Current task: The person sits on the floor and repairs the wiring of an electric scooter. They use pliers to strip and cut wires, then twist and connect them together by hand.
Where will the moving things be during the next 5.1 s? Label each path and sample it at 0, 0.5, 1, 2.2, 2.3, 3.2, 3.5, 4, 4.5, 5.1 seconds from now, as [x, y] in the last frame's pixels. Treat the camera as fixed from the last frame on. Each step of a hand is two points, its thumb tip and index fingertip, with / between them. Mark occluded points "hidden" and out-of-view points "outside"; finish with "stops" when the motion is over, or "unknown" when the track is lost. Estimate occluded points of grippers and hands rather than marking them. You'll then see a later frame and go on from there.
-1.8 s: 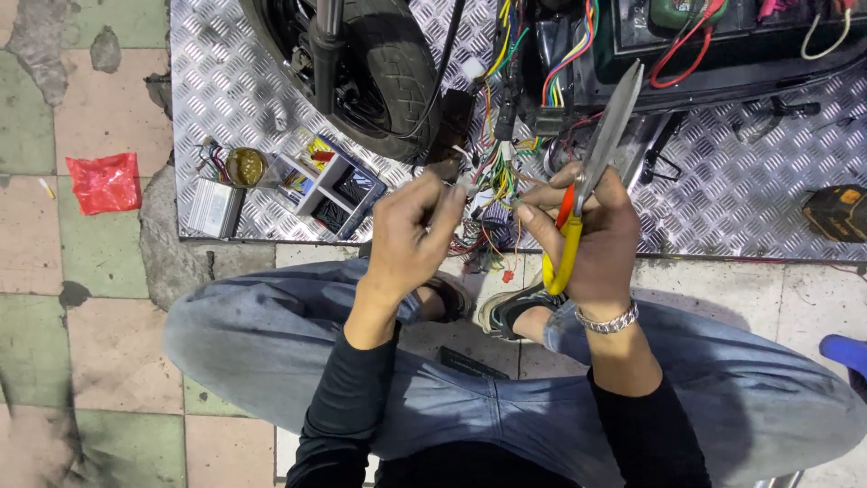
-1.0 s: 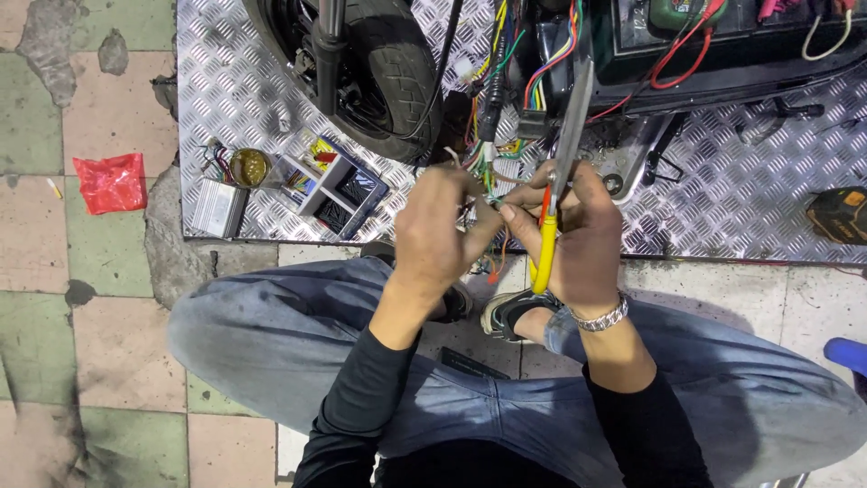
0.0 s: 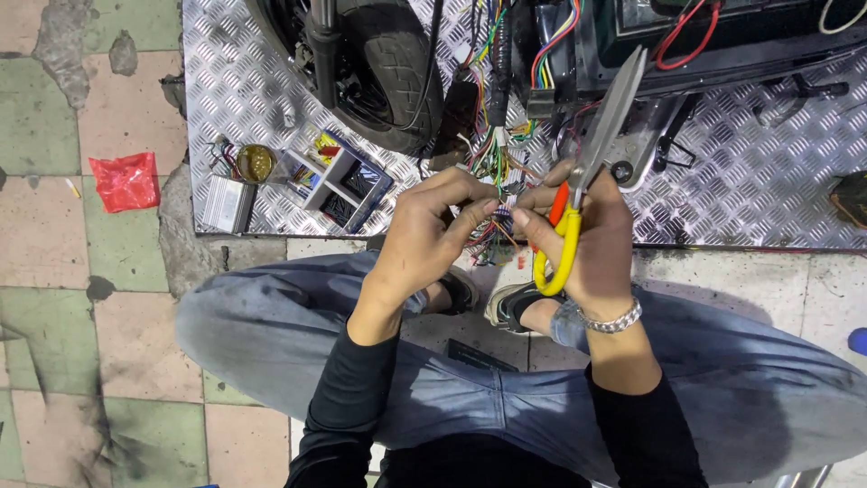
scissors with yellow and orange handles: [578, 183] [577, 182] [586, 177] [624, 225] [616, 214] [587, 243] [643, 261] [741, 231] [748, 216] [710, 258]
bundle of multicolored wires: [497, 174] [497, 170] [503, 167] [577, 183] [563, 197] [532, 211] [515, 224] [490, 201] [605, 133] [571, 107]
left hand: [494, 205]/[498, 202] [506, 207]/[499, 197] [499, 200]/[495, 197] [567, 255]/[576, 225] [569, 232]/[581, 221] [549, 235]/[511, 248] [477, 234]/[473, 246] [476, 233]/[459, 251] [558, 228]/[540, 203] [478, 180]/[486, 216]
right hand: [521, 216]/[550, 185] [518, 213]/[545, 183] [527, 208]/[557, 175] [587, 267]/[635, 196] [579, 260]/[616, 194] [556, 289]/[593, 241] [580, 287]/[613, 247] [606, 238]/[675, 200] [604, 223]/[668, 200] [598, 258]/[652, 231]

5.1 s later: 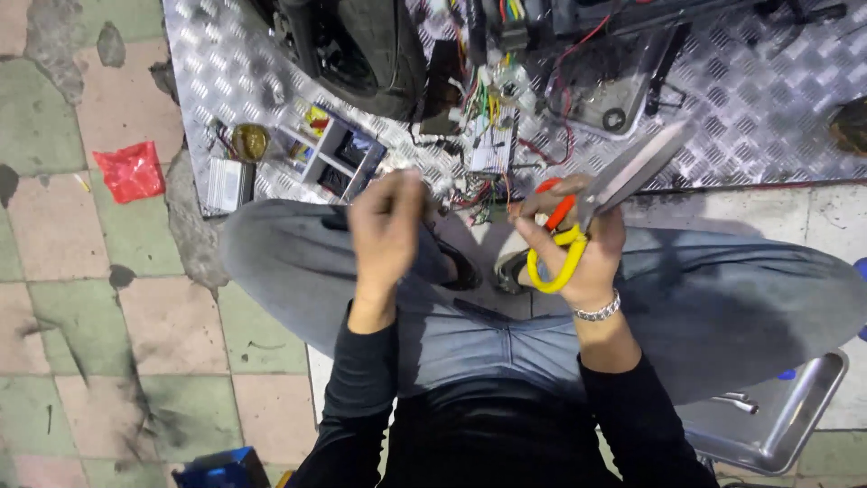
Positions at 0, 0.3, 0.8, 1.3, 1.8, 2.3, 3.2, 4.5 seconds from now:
scissors with yellow and orange handles: [589, 209] [596, 198] [564, 207] [558, 198] [561, 201] [613, 169] [543, 211] [626, 177]
bundle of multicolored wires: [488, 115] [491, 113] [502, 106] [501, 105] [501, 101] [501, 106] [468, 103] [485, 94]
left hand: [428, 172]/[438, 195] [506, 164]/[500, 148] [536, 159]/[531, 144] [532, 158]/[528, 144] [534, 160]/[529, 142] [515, 177]/[504, 174] [454, 115]/[446, 117] [426, 198]/[422, 192]
right hand: [519, 215]/[551, 194] [528, 213]/[564, 188] [538, 219]/[579, 182] [534, 205]/[570, 184] [535, 211]/[566, 179] [598, 174]/[598, 161] [523, 216]/[551, 208] [634, 172]/[609, 177]

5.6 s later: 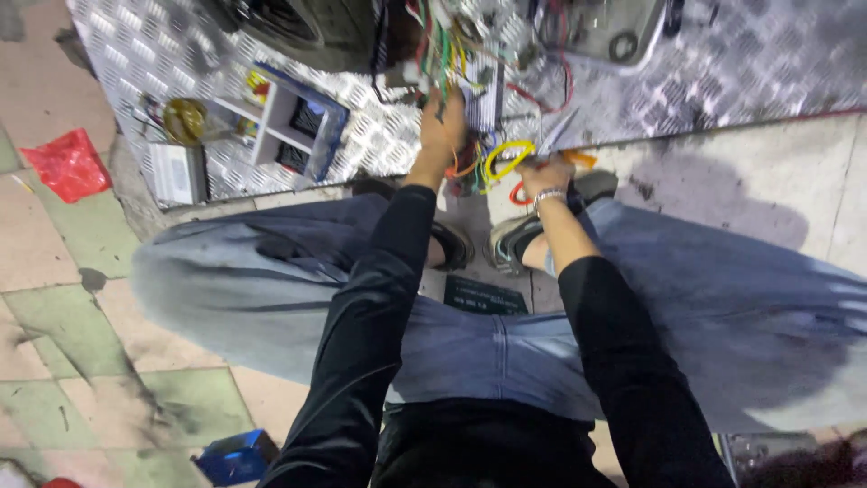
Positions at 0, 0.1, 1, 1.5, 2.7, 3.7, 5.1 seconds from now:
scissors with yellow and orange handles: [534, 156] [529, 166] [505, 176] stops
bundle of multicolored wires: [444, 54] [444, 54] [434, 66] [414, 57] [408, 64] [396, 71] [394, 63]
left hand: [454, 91]/[453, 91] [461, 89]/[460, 104] [192, 43]/outside [276, 92]/[298, 86] [319, 118]/[320, 118] [317, 181]/[299, 173] [269, 160]/[250, 148]
right hand: [519, 167]/[550, 156] [521, 177]/[546, 167] [442, 157]/[432, 93] [389, 151]/[395, 116] [370, 157]/[368, 128] [361, 178]/[364, 171] [537, 98]/[550, 78]

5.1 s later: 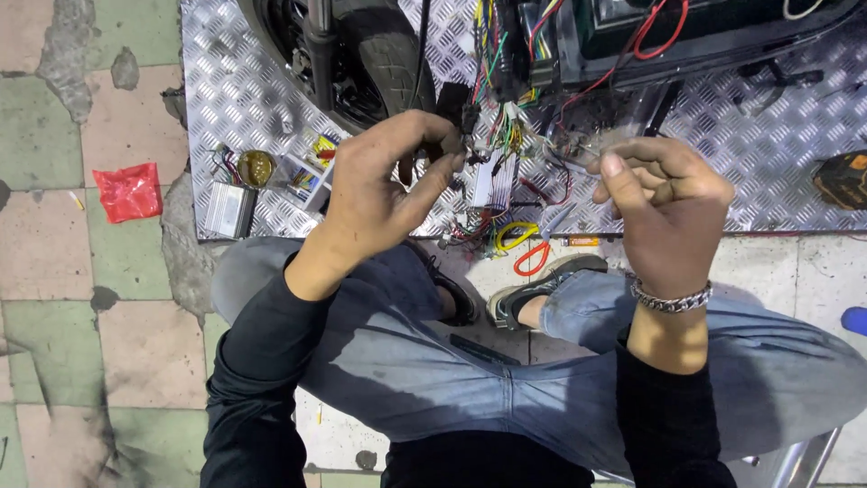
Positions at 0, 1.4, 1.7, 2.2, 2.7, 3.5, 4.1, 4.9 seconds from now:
scissors with yellow and orange handles: [539, 236] [539, 236] [538, 236] [534, 231] [618, 228] [545, 216] [547, 217] [556, 222]
bundle of multicolored wires: [505, 133] [517, 124] [525, 116] [508, 101] [527, 107] [519, 113] [521, 109] [504, 119]
left hand: [453, 162]/[456, 150] [498, 180]/[510, 170] [509, 163]/[521, 129] [506, 158]/[516, 141] [505, 156]/[513, 141] [506, 158]/[500, 158] [514, 159]/[498, 160] [491, 171]/[490, 168]
right hand: [607, 164]/[617, 154] [594, 186]/[590, 198] [509, 242]/[535, 244] [522, 242]/[567, 243] [596, 216]/[613, 209] [512, 222]/[555, 184] [513, 229]/[559, 188] [540, 210]/[552, 184]

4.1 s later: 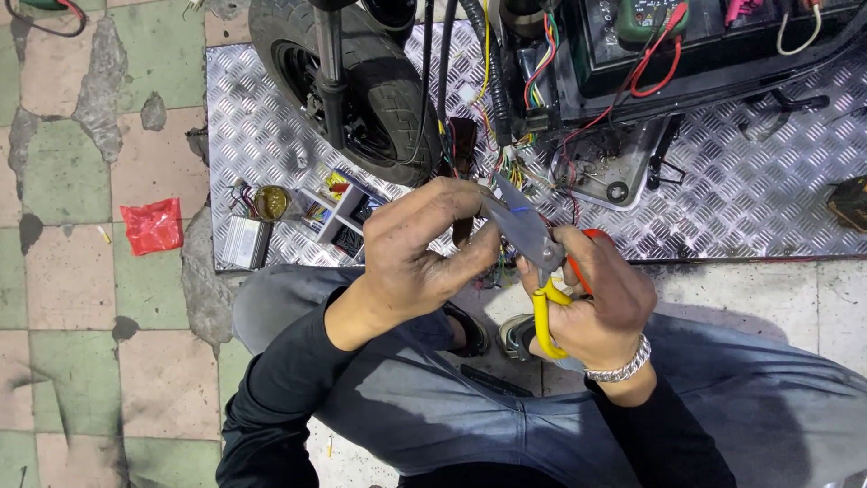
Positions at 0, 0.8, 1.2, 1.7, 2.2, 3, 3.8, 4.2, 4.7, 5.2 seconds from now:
scissors with yellow and orange handles: [546, 259] [546, 269] [560, 301] [586, 279] [534, 279] [525, 280] stops
bundle of multicolored wires: [509, 169] [493, 181] [485, 185] [461, 197] [508, 186] [471, 202] [495, 208] [492, 206] [500, 211] [505, 210]
left hand: [505, 215]/[489, 217] [482, 229]/[482, 225] [478, 242]/[480, 239] [465, 262]/[468, 247] [493, 224]/[498, 204] [382, 183]/[372, 167] [380, 218]/[379, 223] [360, 212]/[349, 216] [450, 191]/[445, 162] [452, 192]/[445, 164]
right hand: [513, 271]/[556, 232] [538, 253]/[547, 230] [525, 300]/[527, 277] [587, 309]/[559, 311] [515, 283]/[533, 280] [460, 181]/[459, 178] [499, 204]/[488, 193] [486, 197]/[484, 191] [492, 198]/[493, 192] [496, 204]/[496, 196]

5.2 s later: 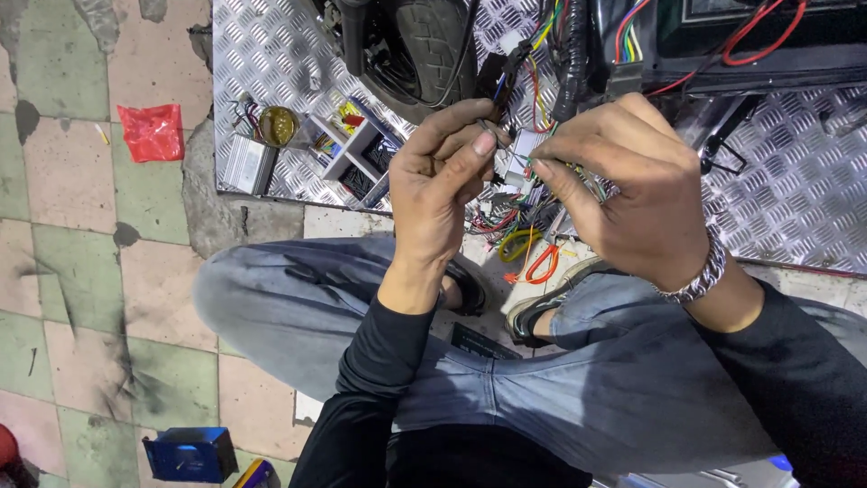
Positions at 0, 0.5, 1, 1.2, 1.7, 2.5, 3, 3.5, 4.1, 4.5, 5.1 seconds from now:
bundle of multicolored wires: [550, 179] [552, 179] [547, 174] [548, 173] [542, 168] [548, 162] [546, 168] [542, 179] [554, 178] [589, 177] [581, 164]
left hand: [486, 145]/[482, 105] [500, 155]/[487, 113] [519, 163]/[496, 114] [527, 166]/[499, 115] [522, 170]/[518, 150] [531, 155]/[522, 155] [523, 170]/[519, 154] [517, 165]/[513, 165] [512, 177]/[500, 131] [378, 142]/[389, 131] [515, 93]/[525, 65]
right hand: [540, 168]/[542, 159] [541, 169]/[544, 160] [545, 167]/[545, 130] [551, 165]/[551, 112] [541, 173]/[534, 138] [554, 161]/[548, 148] [534, 180]/[536, 152] [544, 175]/[542, 160] [554, 172]/[549, 159] [582, 151]/[581, 143] [588, 146]/[592, 132]

